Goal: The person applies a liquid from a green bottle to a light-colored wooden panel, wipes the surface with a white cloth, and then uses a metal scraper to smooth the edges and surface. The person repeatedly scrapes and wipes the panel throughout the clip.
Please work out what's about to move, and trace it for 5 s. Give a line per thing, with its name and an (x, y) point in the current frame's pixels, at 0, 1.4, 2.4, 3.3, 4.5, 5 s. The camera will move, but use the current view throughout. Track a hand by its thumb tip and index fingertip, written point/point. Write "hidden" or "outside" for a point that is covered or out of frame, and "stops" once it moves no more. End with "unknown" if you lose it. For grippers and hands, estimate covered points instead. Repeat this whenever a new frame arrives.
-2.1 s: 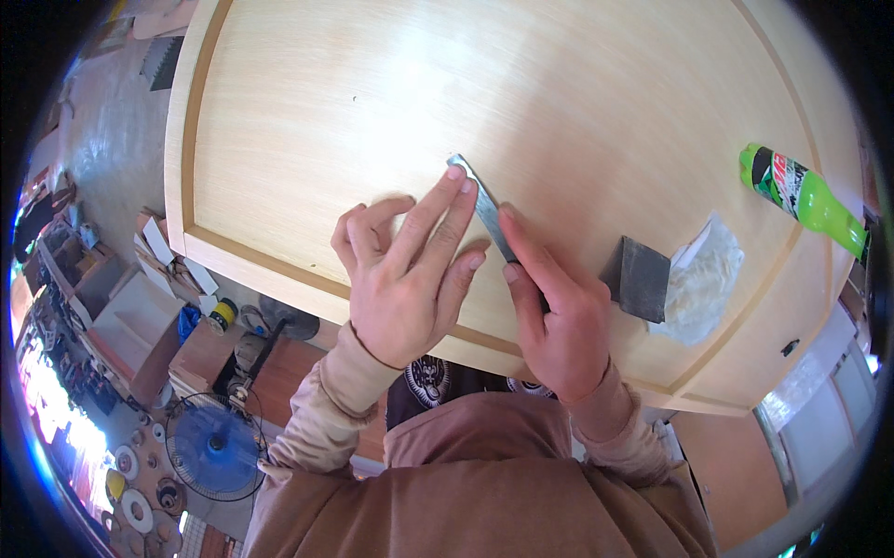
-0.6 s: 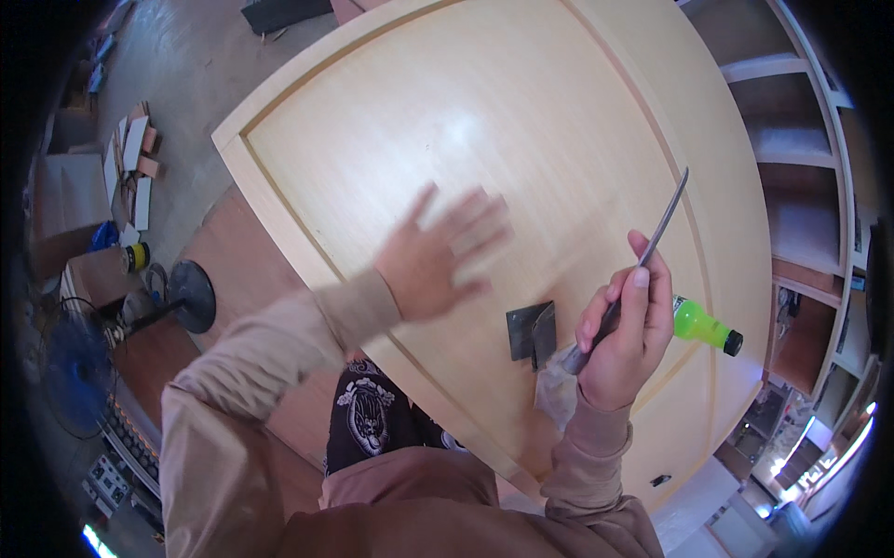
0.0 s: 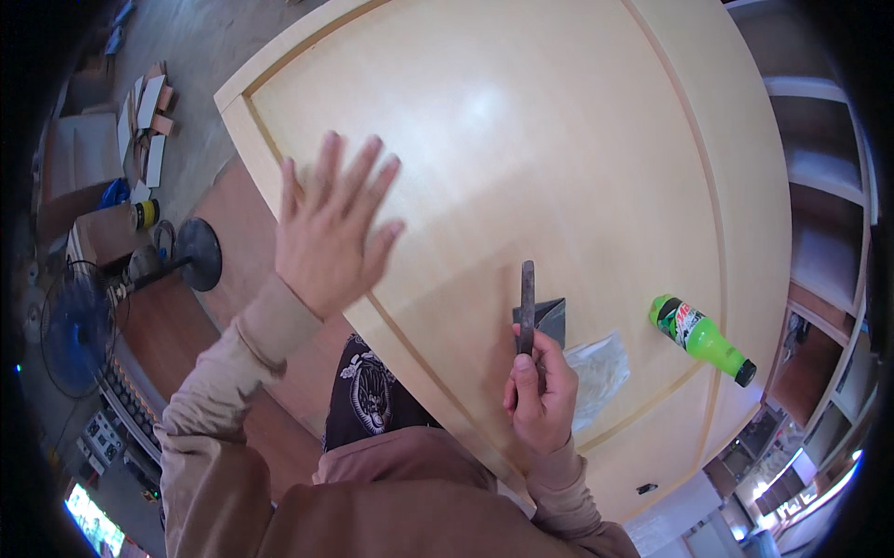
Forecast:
flat metal scraper: (527, 314) (369, 271) (359, 233) (418, 284) (371, 277) (365, 268)
left hand: (402, 230)/(398, 163) (364, 248)/(340, 232) (308, 213)/(270, 212) (256, 222)/(247, 205) (355, 244)/(324, 218) (347, 238)/(324, 220)
right hand: (519, 353)/(514, 329) (394, 307)/(377, 256) (381, 262)/(360, 216) (431, 317)/(425, 278) (396, 318)/(380, 265) (393, 307)/(374, 253)

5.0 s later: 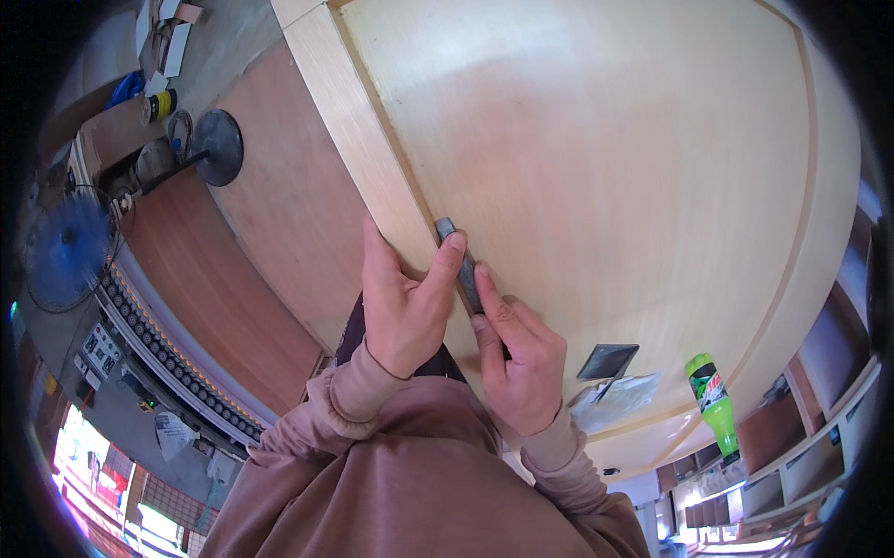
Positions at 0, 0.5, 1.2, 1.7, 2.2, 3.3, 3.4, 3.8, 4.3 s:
flat metal scraper: (467, 276) (472, 275) (464, 357) (547, 323) (552, 299) (564, 348) (570, 348) (567, 370) (506, 299)
stained white cloth: (616, 402) (616, 402) (616, 402) (616, 402) (616, 402) (548, 269) (548, 268) (543, 266) (538, 250)
left hand: (452, 236)/(418, 197) (455, 233)/(414, 195) (440, 353)/(425, 324) (261, 260)/(269, 257) (311, 267)/(283, 219) (487, 330)/(500, 281) (483, 324)/(487, 266) (458, 312)/(450, 264) (506, 385)/(524, 345)
right hand: (484, 319)/(482, 262) (484, 318)/(482, 261) (508, 385)/(486, 349) (534, 362)/(559, 316) (579, 409)/(593, 404) (552, 347)/(582, 334) (564, 362)/(582, 350) (571, 415)/(586, 386) (539, 363)/(529, 330)

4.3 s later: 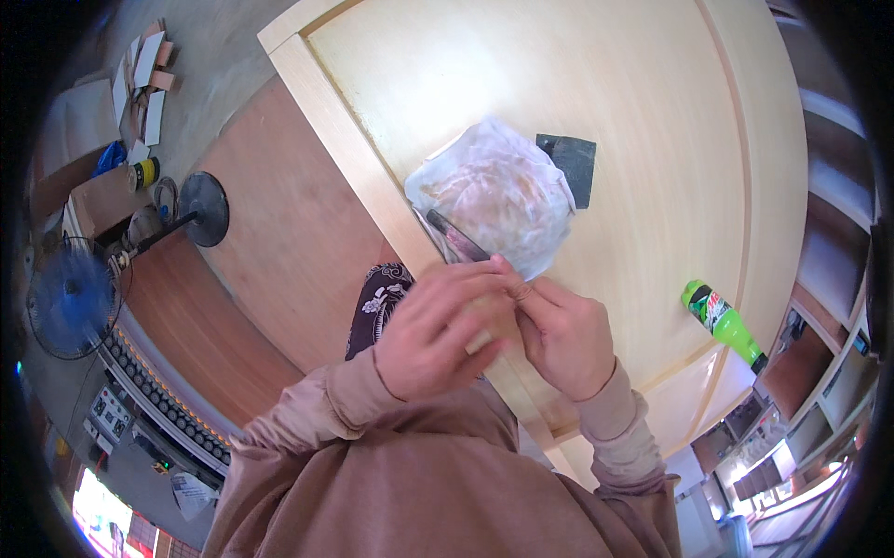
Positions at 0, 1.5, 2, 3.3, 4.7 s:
flat metal scraper: (475, 251) hidden hidden (358, 87) hidden
stained white cloth: (492, 199) (462, 150) (416, 84) (394, 58) (398, 58)
left hand: (493, 330)/(493, 271) (547, 274)/(562, 231) (532, 192)/(544, 144) (506, 136)/(525, 94) (501, 124)/(521, 97)
right hand: (523, 308)/(502, 273) (460, 301)/(458, 258) (465, 254)/(459, 220) (444, 185)/(429, 156) (444, 144)/(423, 121)

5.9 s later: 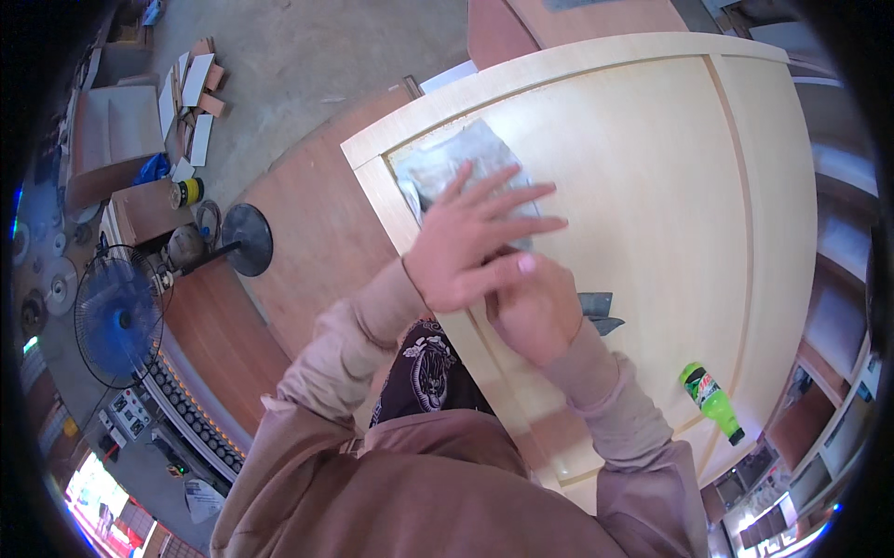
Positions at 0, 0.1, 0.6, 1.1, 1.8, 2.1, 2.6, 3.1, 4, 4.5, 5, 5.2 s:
flat metal scraper: hidden hidden hidden hidden hidden hidden hidden (528, 345) (518, 340) (479, 296) (500, 343) (507, 359)
stained white cloth: (461, 174) (476, 202) (453, 157) (467, 182) (483, 207) (478, 196) (537, 323) (540, 337) (531, 308) (516, 266) (503, 237) (534, 308)
left hand: (541, 287)/(567, 236) (537, 290)/(567, 241) (533, 263)/(556, 210) (535, 281)/(561, 227) (555, 303)/(580, 249) (541, 309)/(564, 256) (556, 409)/(570, 380) (487, 324)/(481, 309) (495, 373)/(501, 339) (575, 349)/(549, 333) (572, 313)/(531, 309) (595, 379)/(563, 367)
right hand: (497, 298)/(482, 279) (500, 294)/(486, 276) (504, 277)/(488, 253) (497, 286)/(484, 263) (518, 298)/(507, 282) (516, 308)/(508, 290) (533, 412)/(534, 388) (550, 378)/(542, 346) (547, 368)/(528, 334) (539, 363)/(535, 358) (541, 334)/(538, 327) (562, 394)/(559, 382)

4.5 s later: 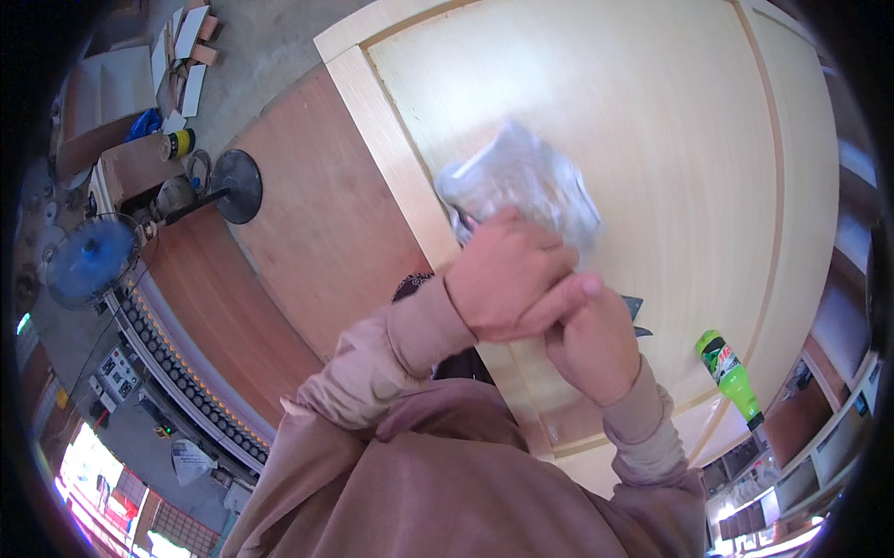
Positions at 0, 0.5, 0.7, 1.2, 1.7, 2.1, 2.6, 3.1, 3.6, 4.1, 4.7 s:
flat metal scraper: (472, 226) (496, 289) (504, 309) (518, 351) (450, 195) (439, 167) (446, 179) (438, 162) (430, 146) (422, 129) hidden
stained white cloth: (520, 193) (507, 160) (540, 251) (558, 326) (507, 175) (496, 144) (504, 164) (493, 142) (490, 132) (483, 112) (485, 111)
left hand: (590, 298)/(557, 277) (589, 250)/(536, 246) (611, 339)/(572, 323) (599, 413)/(572, 391) (571, 274)/(521, 260) (572, 245)/(512, 233) (556, 262)/(514, 242) (558, 260)/(512, 232) (545, 227)/(512, 204) (531, 202)/(500, 181) (541, 188)/(507, 174)
right hand: (543, 315)/(538, 308) (546, 279)/(543, 270) (567, 356)/(565, 341) (554, 415)/(554, 397) (508, 288)/(509, 287) (513, 274)/(508, 246) (498, 277)/(492, 255) (491, 259)/(480, 238) (484, 241)/(474, 224) (481, 211)/(469, 198) (475, 204)/(467, 195)

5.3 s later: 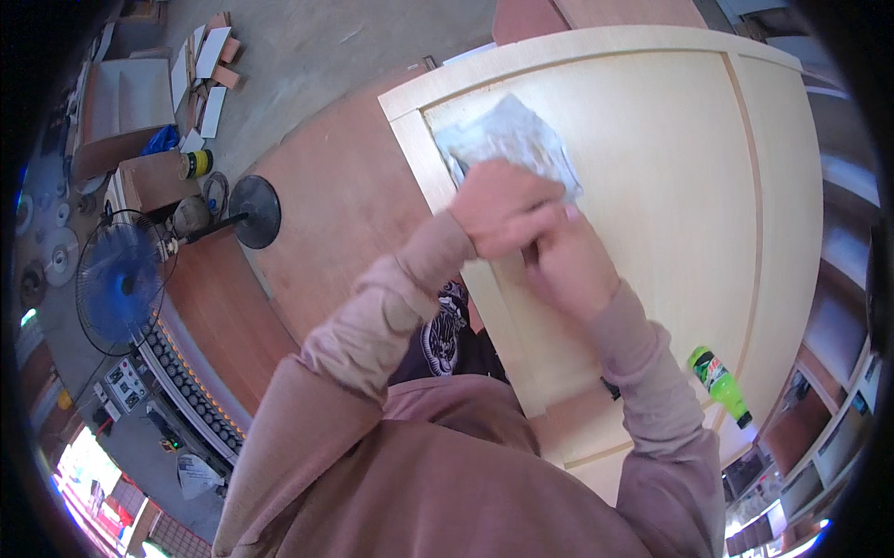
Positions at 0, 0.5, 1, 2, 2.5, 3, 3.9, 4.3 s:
stained white cloth: (507, 146) (507, 142) (555, 207) stops
left hand: (559, 208)/(533, 202) (565, 202)/(534, 196) (571, 282)/(564, 262) (462, 192)/(432, 168) (453, 192)/(422, 167) (451, 187)/(425, 168) (453, 200)/(421, 172) (449, 199)/(420, 177)
right hand: (521, 229)/(517, 222) (516, 222)/(512, 221) (549, 307)/(549, 279) (513, 267)/(500, 219) (511, 273)/(496, 223) (508, 270)/(492, 220) (506, 270)/(495, 226) (500, 262)/(484, 222)

